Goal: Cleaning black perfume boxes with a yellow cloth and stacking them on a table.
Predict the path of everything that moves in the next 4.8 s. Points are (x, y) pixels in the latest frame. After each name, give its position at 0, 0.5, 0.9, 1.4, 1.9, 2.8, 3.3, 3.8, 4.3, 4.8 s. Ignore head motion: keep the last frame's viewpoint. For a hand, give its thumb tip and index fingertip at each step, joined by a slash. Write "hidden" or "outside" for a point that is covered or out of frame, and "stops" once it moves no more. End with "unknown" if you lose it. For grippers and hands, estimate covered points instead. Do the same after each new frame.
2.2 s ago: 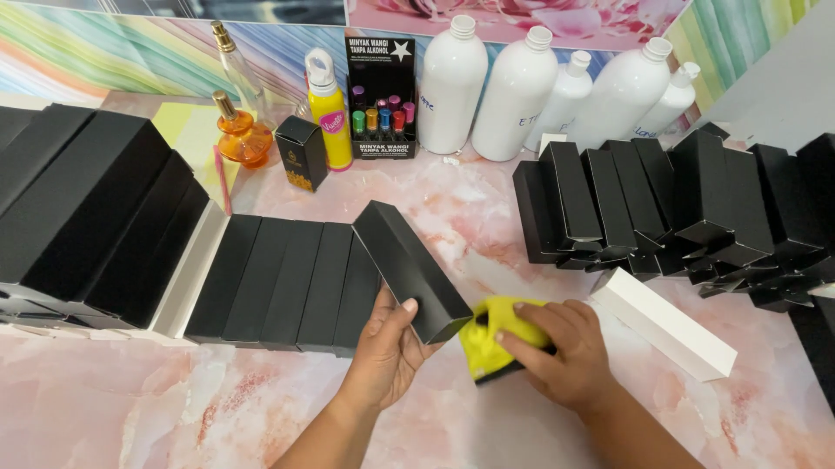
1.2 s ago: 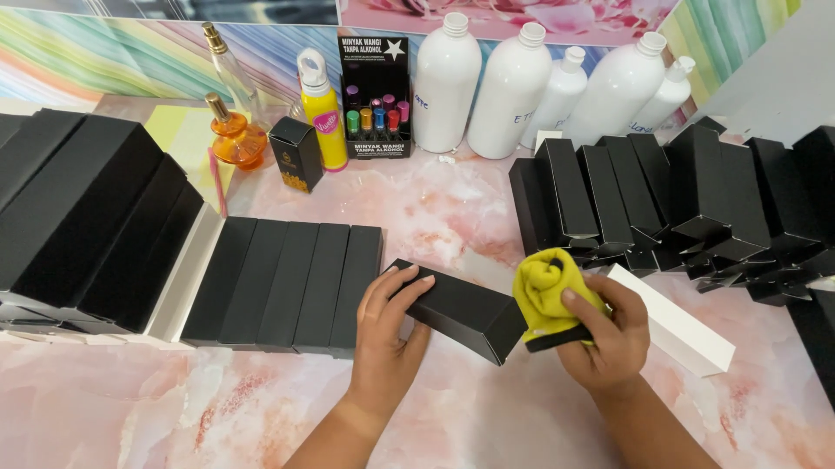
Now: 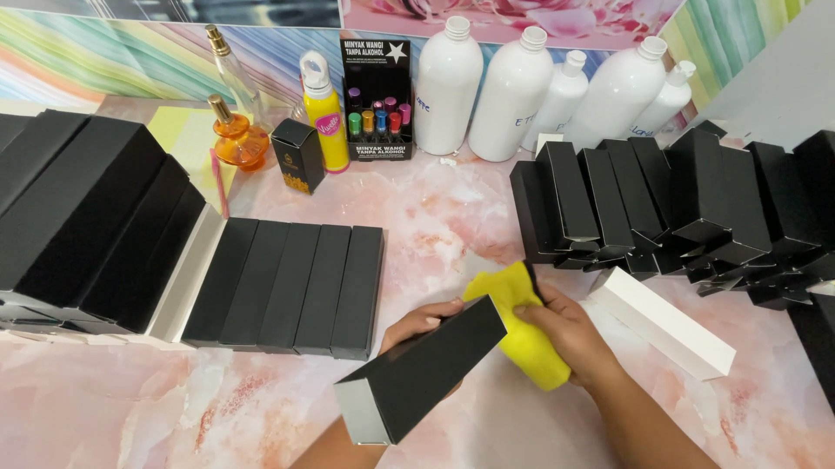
yellow cloth with black trim: (524, 326) (525, 332) (537, 308) (496, 336) stops
long black perfume box: (420, 370) (441, 347) (463, 317) (497, 306) (514, 317) (230, 267) (211, 262) stops
left hand: (461, 371)/(437, 321) (464, 359)/(458, 307) (463, 353)/(455, 325) (461, 354)/(452, 300) (491, 364)/(467, 301) (278, 370)/(224, 350) (263, 358)/(203, 339) (264, 358)/(211, 337) (271, 363)/(217, 341) (272, 363)/(220, 338)
right hand: (518, 307)/(514, 285) (520, 315)/(506, 294) (552, 294)/(556, 265) (578, 327)/(590, 283) (568, 289)/(565, 254) (264, 212)/(261, 195) (259, 226)/(253, 197) (253, 240)/(246, 213) (253, 241)/(237, 217) (258, 241)/(235, 215)

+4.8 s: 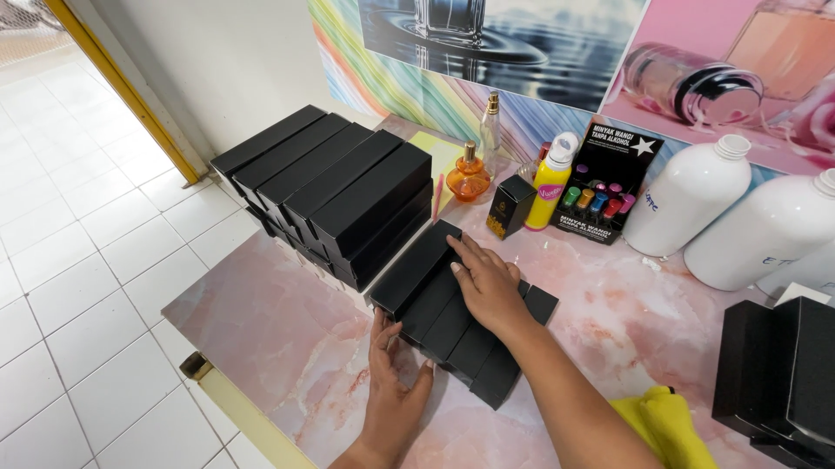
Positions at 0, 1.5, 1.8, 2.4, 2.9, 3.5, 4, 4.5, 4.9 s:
yellow cloth with black trim: (661, 426) (687, 449) (696, 453) outside outside stops
long black perfume box: (808, 369) (808, 369) (808, 369) (808, 369) (813, 356) (749, 428) (788, 439) (646, 468) (629, 468)
long black perfume box: outside outside outside outside outside (831, 468) outside stops
left hand: (426, 365)/(403, 325) outside/(617, 467) outside (720, 425)/(726, 410) (773, 404)/(755, 358) outside outside (613, 419)/(606, 375) (612, 450)/(591, 436)
right hand: (457, 264)/(447, 237) (628, 462)/(627, 424) outside outside/(699, 466) (806, 408)/(816, 374) outside outside outside outside/(707, 467)

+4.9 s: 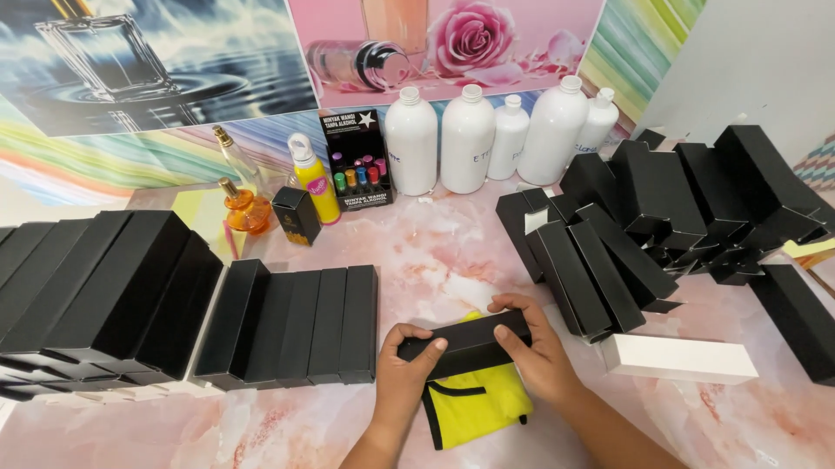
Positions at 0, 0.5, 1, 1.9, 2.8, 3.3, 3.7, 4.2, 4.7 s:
yellow cloth with black trim: (475, 395) (475, 395) (475, 395) (474, 379) (485, 349) (452, 388) (507, 320) (461, 392) (529, 318)
long black perfume box: (466, 344) (474, 338) (471, 338) (407, 325) (410, 315) (438, 316) (463, 351) (441, 329) (447, 322)
left hand: (443, 340)/(427, 341) (402, 329)/(416, 306) (376, 322)/(419, 323) (428, 354)/(406, 293) (398, 328)/(418, 306) (413, 325)/(451, 332) (450, 343)/(473, 355) (414, 334)/(447, 331) (423, 330)/(435, 312)
right hand: (499, 328)/(495, 306) (506, 349)/(516, 341) (509, 347)/(512, 325) (487, 357)/(512, 363) (494, 371)/(495, 349) (463, 427)/(455, 387) (517, 344)/(517, 316) (475, 419)/(453, 386) (516, 343)/(554, 312)

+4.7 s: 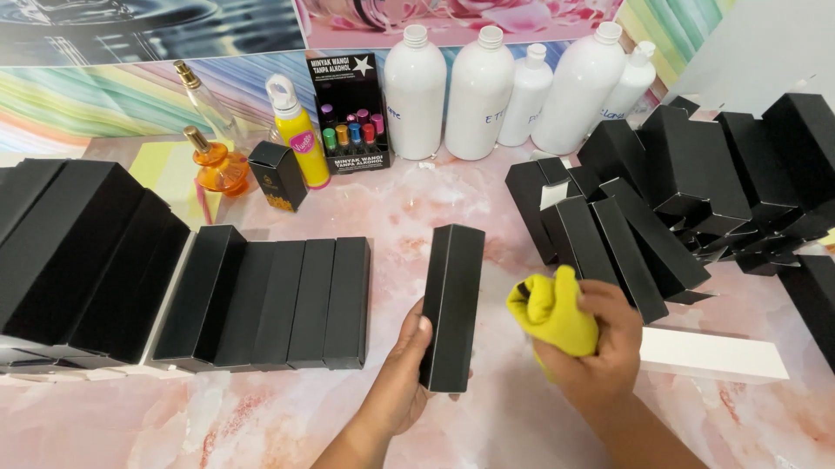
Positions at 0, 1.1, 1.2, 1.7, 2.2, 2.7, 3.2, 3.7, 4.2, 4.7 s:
yellow cloth with black trim: (555, 313) (454, 348) (470, 336) (466, 353) (461, 372) (463, 377) (517, 300) (476, 366) (444, 408) (494, 344)
long black perfume box: (451, 307) (451, 303) (456, 307) (423, 301) (457, 304) (460, 304) (451, 328) (460, 327) (431, 313) (459, 331)
left hand: (425, 317)/(437, 294) (415, 311)/(447, 303) (419, 316)/(442, 298) (413, 318)/(431, 307) (425, 318)/(437, 295) (430, 322)/(440, 297) (453, 351)/(452, 307) (431, 322)/(455, 305) (402, 308)/(422, 292) (436, 333)/(445, 297)
right hand: (530, 336)/(581, 304) (458, 380)/(439, 376) (486, 353)/(456, 359) (494, 375)/(472, 339) (482, 398)/(462, 371) (487, 408)/(469, 373) (525, 322)/(536, 287) (503, 399)/(486, 356) (472, 424)/(447, 402) (511, 374)/(512, 332)

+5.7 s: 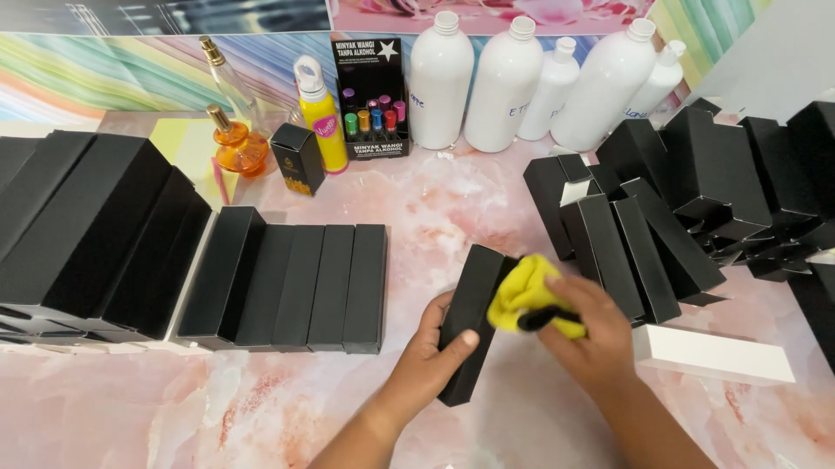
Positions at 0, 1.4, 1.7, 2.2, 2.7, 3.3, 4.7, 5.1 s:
yellow cloth with black trim: (532, 297) (593, 299) (593, 274) (546, 281) (554, 320) (488, 371) (486, 359) (497, 343)
long black perfume box: (474, 323) (499, 324) (426, 308) (430, 361) (443, 360) (451, 297) (442, 299) (401, 305)
left hand: (473, 333)/(466, 291) (490, 351)/(479, 302) (462, 340)/(404, 286) (476, 376)/(422, 336) (490, 361)/(441, 327) (435, 309)/(467, 297) (421, 302)/(434, 277) (435, 323)/(410, 287)
right hand: (545, 321)/(556, 284) (635, 319)/(621, 289) (616, 305)/(612, 264) (564, 307)/(558, 271) (563, 304)/(546, 285) (520, 372)/(500, 344) (498, 383)/(509, 332) (498, 335)/(512, 300)

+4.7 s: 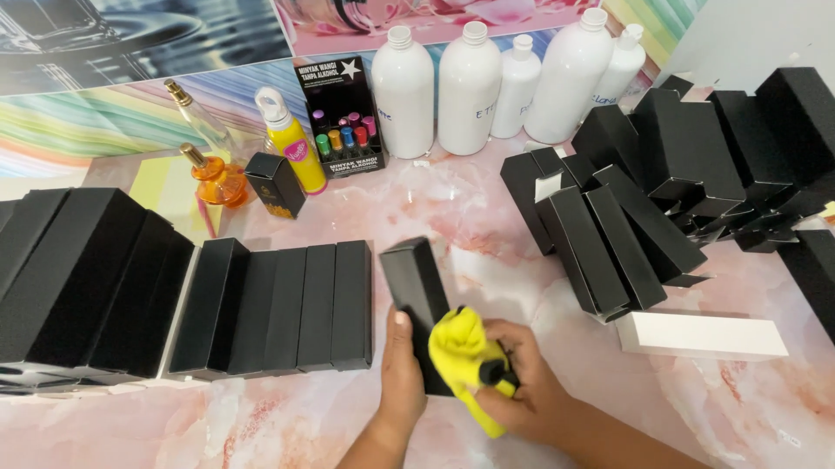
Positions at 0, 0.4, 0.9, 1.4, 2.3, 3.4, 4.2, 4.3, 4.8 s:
yellow cloth with black trim: (470, 365) (484, 347) (506, 328) stops
long black perfume box: (420, 310) (382, 319) (412, 331) (499, 336) (497, 347) (518, 311) (524, 307) (527, 309) (548, 327)
left hand: (398, 316)/(412, 289) (414, 334)/(391, 300) (452, 347)/(447, 312) (469, 357)/(471, 312) (489, 384)/(458, 362) (488, 364)/(490, 318) (503, 387)/(499, 330) (488, 366)/(501, 341) (491, 393)/(503, 363)
right hand: (481, 388)/(486, 337) (480, 340)/(493, 302) (503, 315)/(498, 300) (558, 382)/(554, 281) (574, 302)/(546, 316) (558, 300)/(576, 260) (588, 286)/(586, 256) (599, 289)/(596, 263) (608, 275)/(604, 257)

